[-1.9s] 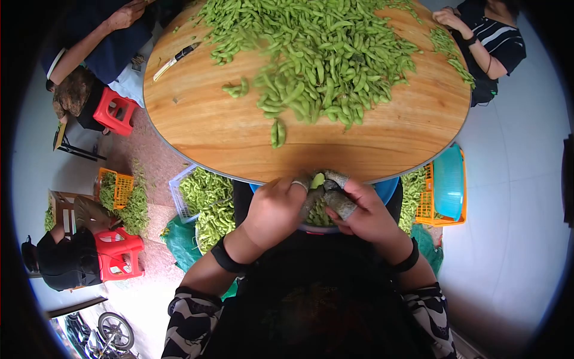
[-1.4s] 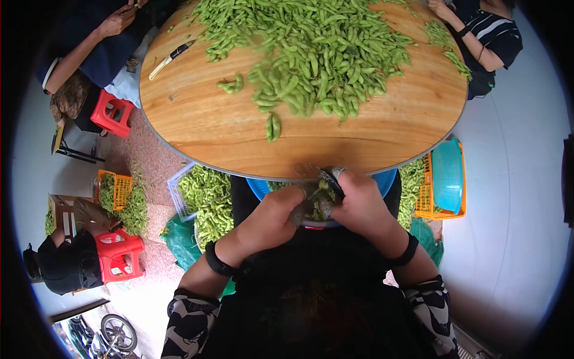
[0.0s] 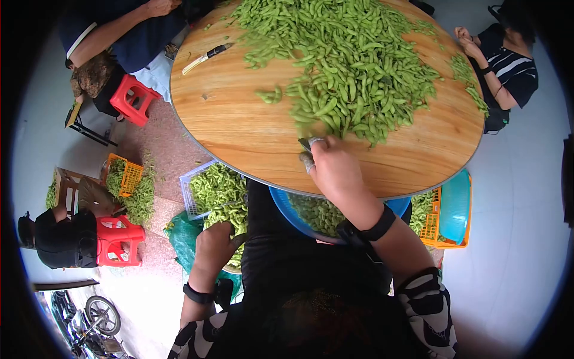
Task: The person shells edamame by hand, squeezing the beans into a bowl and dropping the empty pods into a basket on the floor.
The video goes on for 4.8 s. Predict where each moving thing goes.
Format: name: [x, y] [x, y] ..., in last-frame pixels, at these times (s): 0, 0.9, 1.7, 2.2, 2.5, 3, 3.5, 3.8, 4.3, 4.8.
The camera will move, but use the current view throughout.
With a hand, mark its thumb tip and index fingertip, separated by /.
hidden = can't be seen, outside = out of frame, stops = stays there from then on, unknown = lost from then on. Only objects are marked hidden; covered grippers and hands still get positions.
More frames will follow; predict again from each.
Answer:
small black-handled knife: [306, 144] [351, 191] [346, 204] [355, 200] [358, 197] [357, 211] [350, 195] [348, 192] [352, 196] [353, 210]
green edamame pod: hidden [334, 178] [334, 202] [344, 191] [339, 199] [327, 200] [295, 205] [275, 208] hidden hidden
green edamame pod: hidden [321, 140] [321, 140] [321, 140] [321, 140] [321, 140] [321, 140] [321, 140] [331, 196] [325, 188]
left hand: [242, 236]/[230, 235] [325, 203]/[335, 196] [327, 214]/[326, 204] [331, 203]/[329, 209] [328, 213]/[330, 214] [319, 211]/[324, 202] [331, 224]/[337, 219] [268, 214]/[266, 215] [302, 210]/[314, 191] [316, 209]/[327, 198]
right hand: [312, 164]/[316, 146] [351, 210]/[342, 200] [343, 214]/[337, 213] [352, 215]/[343, 204] [357, 208]/[356, 188] [360, 224]/[363, 209] [344, 211]/[334, 208] [341, 198]/[343, 180] [336, 208]/[336, 188] [339, 220]/[337, 192]

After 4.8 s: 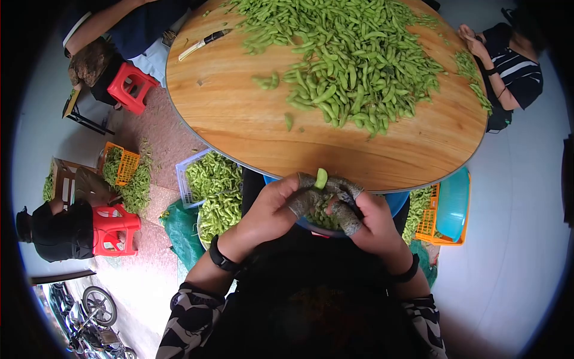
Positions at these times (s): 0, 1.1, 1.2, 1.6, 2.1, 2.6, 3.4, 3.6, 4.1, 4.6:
small black-handled knife: [350, 203] [345, 192] [350, 195] [351, 194] [350, 193] [354, 208] [282, 113] [320, 152] [339, 184] [341, 189]
green edamame pod: [321, 179] [332, 186] [333, 191] [334, 198] [324, 200] [329, 206] hidden hidden hidden hidden
green edamame pod: [289, 121] [289, 121] [289, 121] [289, 121] [289, 121] [289, 121] [306, 149] [311, 157] [323, 176] [325, 185]
left hand: [311, 200]/[323, 189] [328, 205]/[318, 200] [324, 202]/[322, 204] [318, 221]/[327, 210] [319, 210]/[322, 206] [322, 211]/[333, 212] [248, 212]/[241, 205] [296, 185]/[297, 178] [317, 189]/[324, 181] [317, 193]/[324, 193]
right hand: [335, 213]/[333, 183] [342, 210]/[330, 187] [353, 215]/[337, 193] [350, 213]/[351, 187] [335, 208]/[332, 191] [332, 224]/[333, 203] [288, 121]/[294, 115] [299, 163]/[301, 157] [340, 201]/[332, 172] [341, 201]/[327, 186]

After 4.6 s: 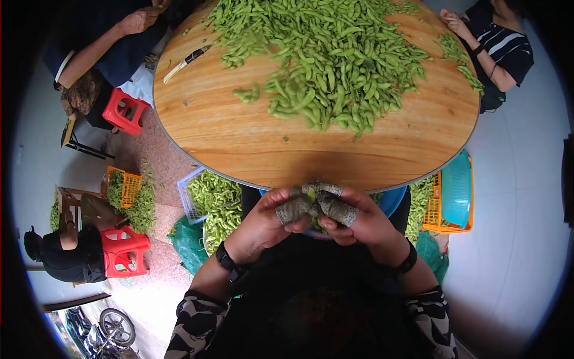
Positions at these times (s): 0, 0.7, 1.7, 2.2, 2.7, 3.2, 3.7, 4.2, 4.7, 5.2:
small black-handled knife: [325, 197] [336, 203] [331, 132] [348, 176] [331, 177] [331, 185] [336, 190] [354, 207] [317, 199] [437, 122]
green edamame pod: [310, 193] [323, 201] hidden hidden hidden hidden hidden hidden hidden hidden
green edamame pod: hidden hidden hidden [305, 146] [313, 165] [318, 179] [321, 183] [319, 188] hidden hidden
left hand: [301, 202]/[309, 201] [310, 203]/[313, 198] [222, 237]/[218, 235] [302, 172]/[304, 153] [312, 188]/[318, 185] [307, 194]/[310, 188] [309, 198]/[308, 184] [309, 205]/[311, 199] [299, 226]/[308, 217] [211, 231]/[214, 220]
right hand: [326, 208]/[310, 194] [336, 217]/[324, 199] [322, 137]/[329, 125] [323, 139]/[325, 135] [332, 195]/[319, 170] [328, 198]/[314, 180] [332, 205]/[320, 190] [342, 211]/[344, 189] [319, 218]/[329, 200] [432, 126]/[437, 118]

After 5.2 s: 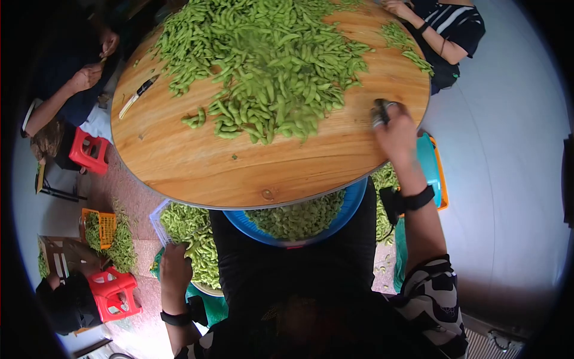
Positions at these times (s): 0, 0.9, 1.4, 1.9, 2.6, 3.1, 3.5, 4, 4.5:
small black-handled knife: [383, 111] [276, 136] [273, 132] [305, 185] [285, 201] [291, 206] [297, 205] [297, 223] [285, 223]
green edamame pod: hidden hidden hidden [281, 185] [272, 196] [276, 203] [284, 212] [262, 225] [266, 217]
left hand: [185, 258]/[185, 247] outside [287, 350]/[322, 338] [263, 202]/[271, 191] [265, 212]/[262, 202] [277, 214]/[271, 206] [269, 232]/[277, 227] [252, 241]/[258, 233] [260, 232]/[255, 234]
right hand: [378, 116]/[382, 107] [268, 146]/[272, 128] [268, 142]/[275, 125] [292, 189]/[285, 171] [285, 215]/[274, 202] [291, 219]/[278, 208] [286, 223]/[288, 195] [304, 230]/[296, 216] [279, 230]/[280, 217]

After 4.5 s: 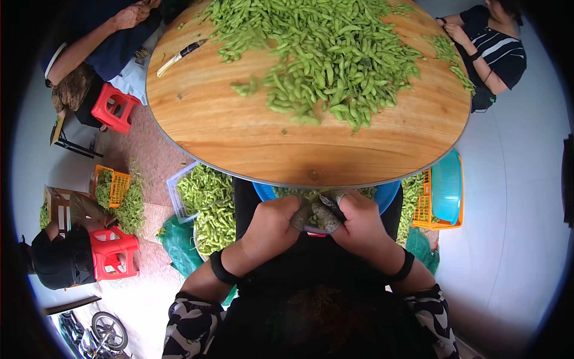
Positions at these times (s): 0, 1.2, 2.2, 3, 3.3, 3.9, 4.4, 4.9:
small black-handled knife: [331, 206] [334, 139] [336, 192] [350, 203] [336, 206] [357, 209] [344, 206] [357, 204]
green edamame pod: hidden hidden [321, 188] [328, 199] [324, 208] [308, 205] [292, 205] [276, 205]
green edamame pod: hidden [309, 141] [321, 163] stops
left hand: [302, 212]/[296, 213] [244, 206]/[243, 194] [311, 202]/[306, 197] [318, 217]/[322, 218] [310, 228]/[314, 222] [295, 218]/[297, 219] [332, 237]/[333, 236] [272, 217]/[272, 217]
right hand: [323, 213]/[327, 200] [324, 147]/[329, 133] [334, 206]/[322, 197] [336, 215]/[337, 190] [327, 222]/[333, 197] [356, 216]/[350, 198] [331, 226]/[332, 219] [355, 208]/[355, 190]

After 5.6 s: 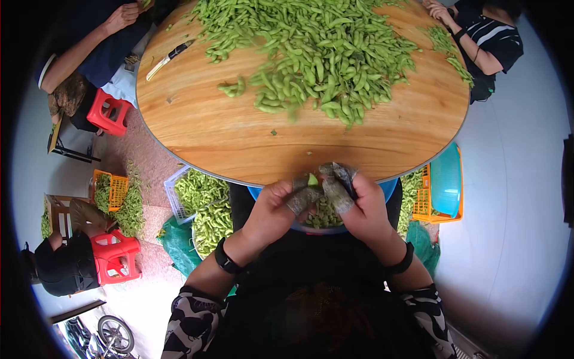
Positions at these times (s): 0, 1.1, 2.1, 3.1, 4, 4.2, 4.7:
small black-handled knife: [343, 180] [326, 201] [342, 112] [344, 191] [341, 198] [351, 193] [362, 194]
green edamame pod: [312, 180] [309, 197] [226, 214] hidden hidden hidden hidden
green edamame pod: hidden hidden hidden [324, 181] [318, 183] [328, 196] [319, 177]
left hand: [315, 195]/[321, 196] [302, 206]/[305, 201] [228, 225]/[223, 213] [317, 196]/[318, 189] [316, 214]/[315, 207] [310, 212]/[316, 202] [303, 196]/[305, 190]
right hand: [329, 190]/[328, 174] [324, 217]/[312, 207] [338, 120]/[343, 106] [343, 208]/[329, 176] [333, 215]/[324, 191] [339, 203]/[343, 176] [357, 205]/[356, 187]

